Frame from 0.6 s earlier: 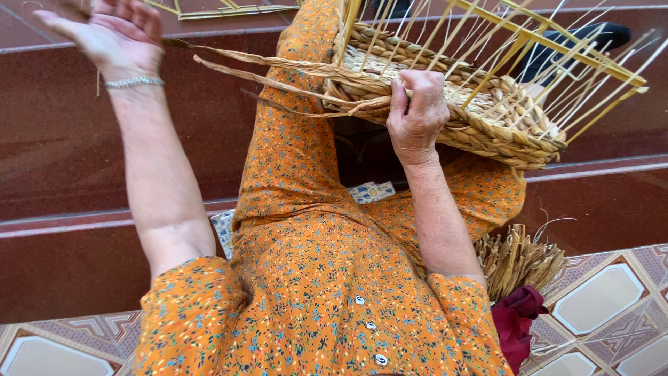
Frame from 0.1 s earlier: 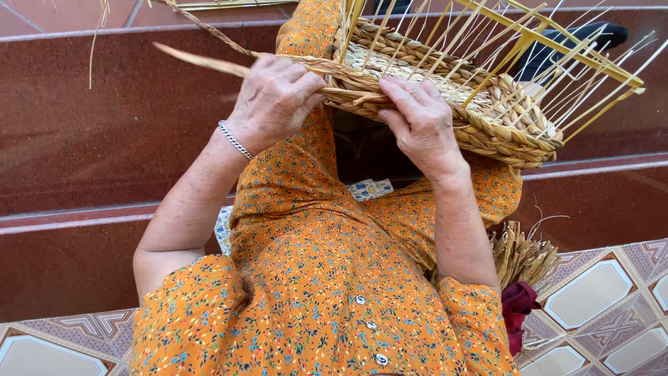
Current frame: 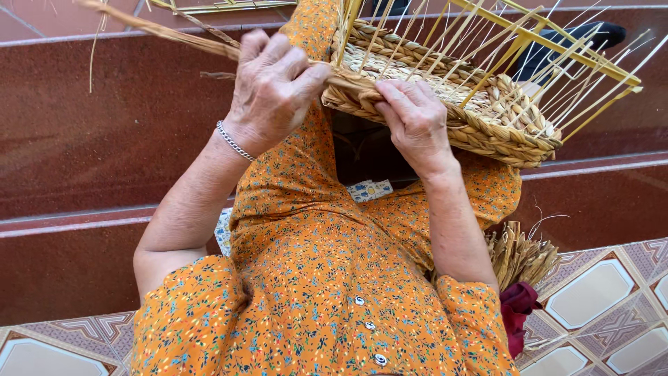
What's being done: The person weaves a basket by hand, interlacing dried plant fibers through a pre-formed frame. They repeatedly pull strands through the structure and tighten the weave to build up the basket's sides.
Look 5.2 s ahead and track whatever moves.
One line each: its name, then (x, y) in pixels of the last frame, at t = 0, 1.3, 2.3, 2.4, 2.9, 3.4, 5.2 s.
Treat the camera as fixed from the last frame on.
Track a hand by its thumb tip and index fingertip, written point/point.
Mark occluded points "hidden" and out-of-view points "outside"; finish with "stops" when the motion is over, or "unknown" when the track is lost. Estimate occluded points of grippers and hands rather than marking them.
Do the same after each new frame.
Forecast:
woven basket with stick frame: (455, 94) (454, 91) (450, 88) (453, 87) (452, 87) (451, 87) (464, 119)
left hand: (321, 86)/(326, 75) (347, 75)/(357, 58) (306, 55)/(313, 39) (356, 77)/(363, 64) (339, 17)/(351, 28) (344, 58)/(335, 34) (374, 153)/(384, 148)
right hand: (379, 104)/(379, 83) (377, 82)/(383, 84) (370, 75)/(373, 66) (375, 72)/(380, 67) (374, 68)/(374, 60) (363, 77)/(364, 74) (384, 172)/(393, 168)

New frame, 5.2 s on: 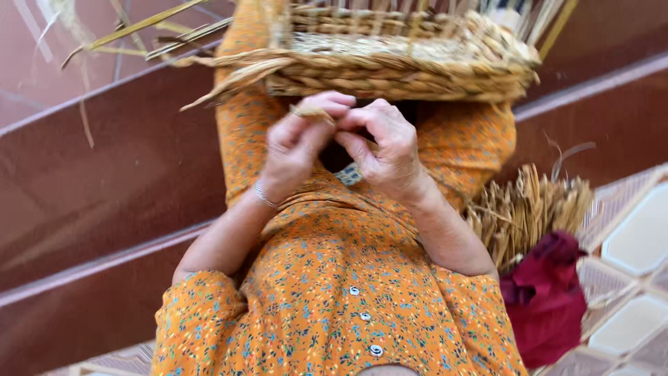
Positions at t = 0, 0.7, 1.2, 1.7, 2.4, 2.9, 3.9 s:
woven basket with stick frame: (402, 50) (401, 17) (395, 16) (396, 19) (398, 14) (387, 13) (392, 23)
long dried fiber strand: (315, 114) (138, 49) (187, 26) (193, 29) (183, 43) (193, 117) (184, 130)
left hand: (322, 114)/(331, 106) (242, 13)/(230, 9) (319, 42)/(312, 36) (288, 82)/(271, 60) (281, 12)/outside outside (253, 73)/(228, 63)
right hand: (340, 132)/(347, 125) (334, 30)/(336, 22) (335, 58)/(336, 53) (324, 24)/(318, 8) (321, 27)/outside (305, 38)/(309, 35) (297, 18)/outside

